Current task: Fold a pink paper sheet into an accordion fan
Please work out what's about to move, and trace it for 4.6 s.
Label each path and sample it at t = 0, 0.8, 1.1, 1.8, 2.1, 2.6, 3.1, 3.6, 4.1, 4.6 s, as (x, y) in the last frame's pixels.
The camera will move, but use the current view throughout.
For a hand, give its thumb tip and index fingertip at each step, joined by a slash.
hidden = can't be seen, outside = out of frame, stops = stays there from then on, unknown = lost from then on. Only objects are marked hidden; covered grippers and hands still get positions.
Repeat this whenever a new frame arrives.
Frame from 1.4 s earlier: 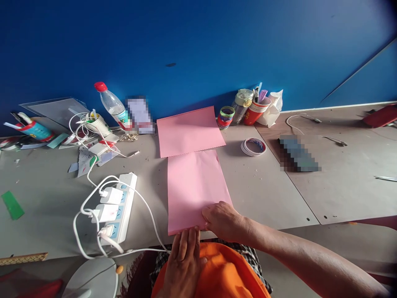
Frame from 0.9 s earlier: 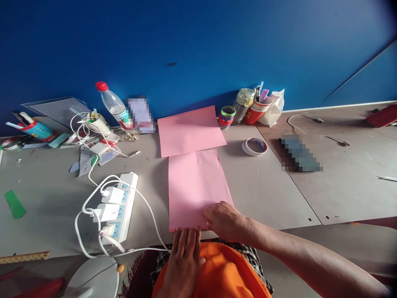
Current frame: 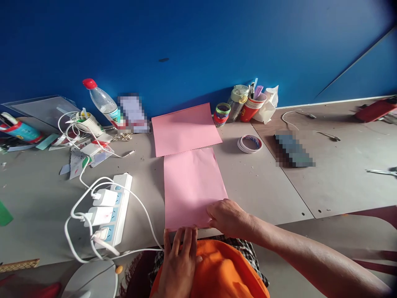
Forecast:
pink paper sheet with folded edge: (193, 188) (193, 186) (194, 187) (194, 188) (194, 193) (194, 195) (198, 213) (204, 245) (205, 229) (207, 226)
left hand: (202, 249)/(197, 230) (202, 248)/(196, 229) (203, 248)/(197, 229) (195, 245)/(197, 229) (186, 242)/(194, 232) (184, 241)/(194, 238) (184, 262)/(194, 272) (187, 205)/(187, 207) (184, 192)/(188, 195) (186, 189)/(190, 193)
right hand: (211, 222)/(214, 221) (231, 218)/(233, 220) (236, 217)/(240, 220) (231, 226)/(225, 224) (226, 236)/(219, 230) (229, 235)/(222, 236) (235, 258)/(234, 270) (220, 201)/(218, 204) (211, 189)/(210, 189) (209, 186)/(208, 189)

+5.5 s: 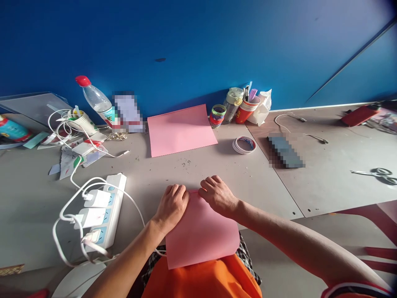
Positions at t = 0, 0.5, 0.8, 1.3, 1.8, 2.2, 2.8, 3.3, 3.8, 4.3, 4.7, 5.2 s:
pink paper sheet with folded edge: (201, 227) (201, 227) (201, 225) (201, 225) (201, 224) (201, 224) (201, 222) (200, 222) stops
left hand: (182, 195)/(185, 200) (181, 204)/(188, 197) stops
right hand: (204, 191)/(205, 196) (205, 195)/(206, 198) (209, 197)/(204, 196) (212, 199)/(205, 192) (215, 198)/(207, 191) (216, 198)/(208, 191) (217, 198)/(210, 192) (217, 198)/(212, 192) (218, 198)/(213, 191) (223, 197)/(212, 192) stops

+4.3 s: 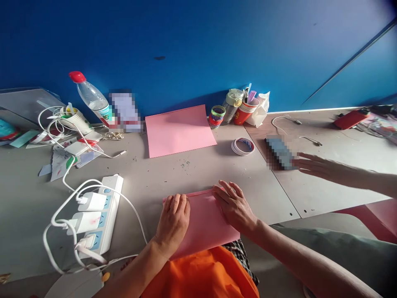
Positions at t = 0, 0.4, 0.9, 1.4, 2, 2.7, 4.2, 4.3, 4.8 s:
left hand: (182, 207)/(188, 199) (182, 207)/(188, 199) (181, 207)/(188, 199) (181, 208)/(189, 198) (179, 207)/(188, 198) (182, 208)/(188, 199) (174, 211)/(170, 200) (171, 211)/(166, 201) (190, 212)/(187, 196)
right hand: (223, 199)/(212, 194) (222, 200)/(213, 194) (224, 200)/(214, 195) (225, 202)/(214, 196) (234, 200)/(220, 193) (195, 216)/(193, 193) stops

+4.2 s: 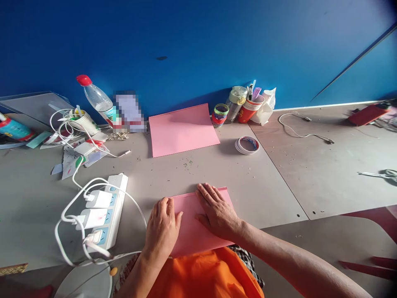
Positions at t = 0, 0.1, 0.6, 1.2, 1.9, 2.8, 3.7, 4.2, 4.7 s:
pink paper sheet with folded edge: (197, 222) (197, 222) (201, 221) (203, 220) (203, 223) (202, 223) (202, 200) (202, 211) (203, 141)
left hand: (177, 209)/(173, 198) (174, 210)/(169, 200) (193, 210)/(190, 195) (190, 211)/(188, 196) (185, 204)/(187, 199) (180, 193)/(185, 196) (175, 201)/(186, 198) (176, 192)/(184, 193) (166, 159)/(166, 144)
right hand: (199, 214)/(196, 192) (199, 214)/(196, 191) (198, 213)/(196, 191) (218, 208)/(216, 187) (221, 188)/(212, 187) (212, 189)/(210, 190) (232, 191)/(222, 191) (217, 183)/(215, 189) (250, 144)/(235, 150)

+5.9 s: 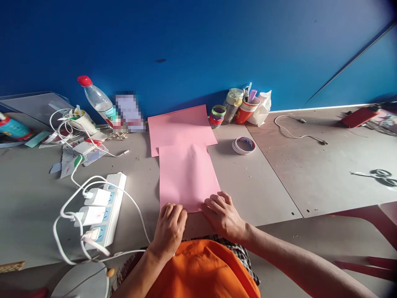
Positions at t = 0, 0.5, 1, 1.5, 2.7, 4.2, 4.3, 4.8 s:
left hand: (180, 213)/(186, 217) (179, 214)/(184, 218) (180, 214)/(186, 218) (181, 212)/(186, 216) (182, 207)/(185, 210) (188, 223)/(189, 208) stops
right hand: (208, 212)/(200, 206) (205, 213)/(201, 213) (204, 212)/(202, 214) (204, 208)/(205, 214) (204, 203)/(203, 205) (202, 204)/(208, 202) stops

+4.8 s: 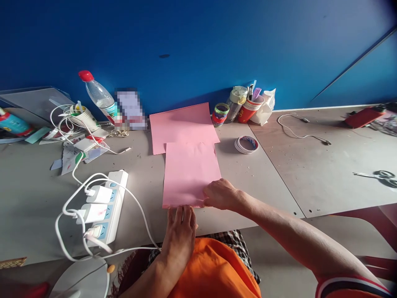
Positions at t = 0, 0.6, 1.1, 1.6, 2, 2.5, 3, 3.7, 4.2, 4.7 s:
left hand: (191, 223)/(192, 208) (174, 208)/(181, 204) (173, 205)/(175, 209) (172, 205)/(174, 211) (172, 205)/(173, 208) (171, 205)/(167, 204) (157, 204)/(163, 203) (204, 227)/(205, 205) stops
right hand: (205, 202)/(211, 201) (205, 203)/(211, 200) (205, 204)/(211, 201) (204, 203)/(210, 200) (204, 204)/(211, 200) (204, 204)/(212, 201) (204, 204)/(211, 201) (202, 204)/(210, 199) (216, 203)/(219, 200) (226, 202)/(231, 201)

